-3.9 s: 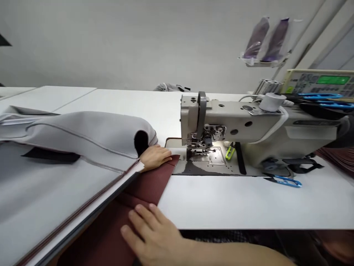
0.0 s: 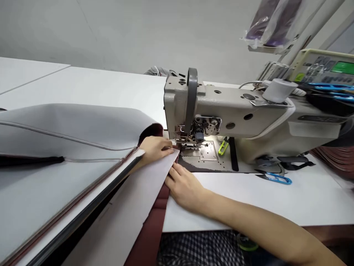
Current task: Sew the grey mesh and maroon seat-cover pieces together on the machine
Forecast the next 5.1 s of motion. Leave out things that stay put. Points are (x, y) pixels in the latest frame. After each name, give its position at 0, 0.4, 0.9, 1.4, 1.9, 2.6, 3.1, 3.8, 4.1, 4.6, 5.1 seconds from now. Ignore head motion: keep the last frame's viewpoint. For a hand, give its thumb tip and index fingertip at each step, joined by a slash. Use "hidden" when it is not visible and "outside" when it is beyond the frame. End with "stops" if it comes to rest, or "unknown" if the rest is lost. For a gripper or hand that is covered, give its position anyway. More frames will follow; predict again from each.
grey mesh and maroon seat cover: (64, 174) (103, 149) (110, 147) (107, 147) (100, 153) (99, 169) (114, 157) (98, 164) stops
white-backed panel with black edge strip: (124, 211) (152, 178) (154, 173) (155, 171) (155, 181) (146, 206) (159, 193) (158, 199) stops
black elastic strap: (233, 154) (233, 154) (233, 154) (233, 154) (233, 154) (233, 154) (233, 154) (232, 153) (188, 181) (195, 196) (171, 150)
left hand: (174, 150)/(171, 150) (171, 147)/(166, 153) (172, 148)/(167, 154) (171, 145)/(168, 152) (174, 145)/(171, 149) (167, 172)/(174, 172) (175, 162)/(177, 162) (192, 168)/(191, 165) (191, 162)/(193, 161) (200, 184)/(206, 187) (173, 149)/(174, 157)
right hand: (167, 185)/(162, 176) (171, 180)/(171, 178) (176, 170)/(175, 176) (181, 168)/(178, 176) (181, 169)/(179, 176) (158, 237)/(153, 226) (173, 209)/(167, 207) (238, 152)/(235, 152) (190, 225)/(180, 221) (207, 176)/(206, 178) (191, 166)/(180, 160)

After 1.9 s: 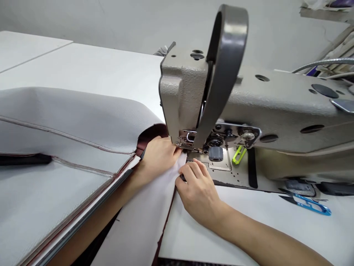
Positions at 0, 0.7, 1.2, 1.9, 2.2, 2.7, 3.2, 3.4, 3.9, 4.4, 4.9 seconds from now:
grey mesh and maroon seat cover: (61, 170) (58, 195) (82, 177) (47, 195) (47, 195) (47, 195) (47, 195) (64, 171) (68, 169) (47, 180) outside
white-backed panel with black edge strip: (144, 218) (126, 260) (146, 245) (143, 257) (143, 257) (143, 257) (143, 257) (142, 233) (141, 226) (139, 238) outside
black elastic strap: (252, 168) (252, 168) (252, 168) (256, 168) (193, 207) (203, 241) (174, 158) (180, 157) (183, 154) (179, 149) (176, 144)
left hand: (178, 145)/(175, 149) (168, 181)/(176, 180) (178, 168)/(181, 167) (200, 188)/(198, 176) (200, 179)/(201, 172) (211, 222)/(217, 219) (177, 159)/(177, 165) (179, 154)/(180, 153) (180, 152)/(176, 151) unknown
right hand: (185, 179)/(182, 186) outside/(145, 250) (171, 234)/(163, 227) (266, 170)/(259, 168) outside (222, 212)/(222, 217) (197, 177)/(185, 168) (190, 177)/(177, 170) (192, 174)/(176, 171) (194, 174)/(183, 169) (179, 240)/(176, 209)

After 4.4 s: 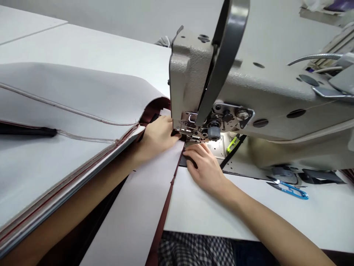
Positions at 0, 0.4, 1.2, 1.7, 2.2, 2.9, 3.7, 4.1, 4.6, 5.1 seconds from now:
grey mesh and maroon seat cover: (61, 144) (14, 196) (47, 172) (71, 151) (78, 142) (67, 145) (46, 162) (35, 169) (73, 133) (67, 129)
white-backed panel with black edge strip: (141, 203) (117, 260) (137, 221) (150, 192) (143, 170) (152, 185) (162, 146) (168, 152) (170, 140) (169, 140)
right hand: (191, 159)/(181, 155) (175, 215)/(173, 188) (156, 223)/(153, 214) (169, 202)/(165, 196) (179, 160)/(176, 161) (163, 236)/(152, 218) (169, 200)/(160, 196) (169, 215)/(162, 202) (174, 186)/(166, 177) (222, 165)/(209, 166)

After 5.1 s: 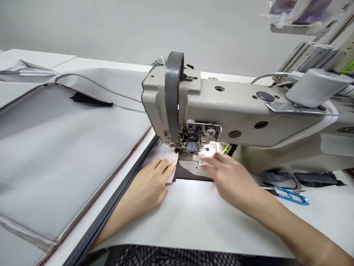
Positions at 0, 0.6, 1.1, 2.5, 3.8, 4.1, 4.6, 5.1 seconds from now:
grey mesh and maroon seat cover: (66, 155) (61, 167) (61, 167) (39, 166) (73, 150) (73, 146) (76, 147) (79, 138)
white-backed panel with black edge strip: (160, 155) (157, 162) (157, 162) (159, 151) (162, 167) (162, 164) (165, 158) (159, 149)
black elastic strap: (231, 151) (233, 167) (229, 182) (167, 173) (170, 163) (171, 153) (163, 146) (163, 146)
left hand: (160, 180)/(174, 168) (196, 237)/(204, 239) (202, 226)/(210, 215) (162, 170)/(165, 169) (170, 162)/(172, 163) (171, 151)/(174, 153) (160, 170)/(171, 168) (167, 157)/(176, 155)
right hand: (213, 175)/(202, 177) (241, 178)/(233, 182) (224, 202)/(215, 200) (172, 170)/(171, 172) (170, 189)/(169, 181) (173, 178)/(171, 172) (180, 170)/(172, 170) (181, 166)/(173, 163)

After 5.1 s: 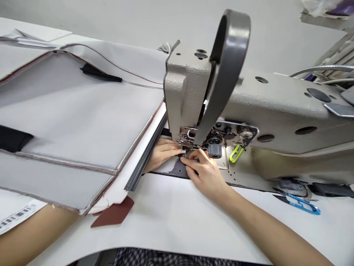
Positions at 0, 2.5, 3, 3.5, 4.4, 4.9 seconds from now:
grey mesh and maroon seat cover: (77, 126) (22, 149) hidden outside (34, 161) (76, 161)
white-backed panel with black edge strip: (166, 144) (156, 152) (96, 122) (119, 160) (122, 128) (132, 126)
left hand: (175, 154)/(184, 152) outside outside (70, 93)/(59, 93) (167, 169)/(171, 167) (180, 168)/(179, 172)
right hand: (190, 165)/(180, 160) outside/(65, 207) (102, 174)/(85, 153) (56, 247)/(80, 235) (165, 198)/(156, 181) (167, 203)/(162, 185)

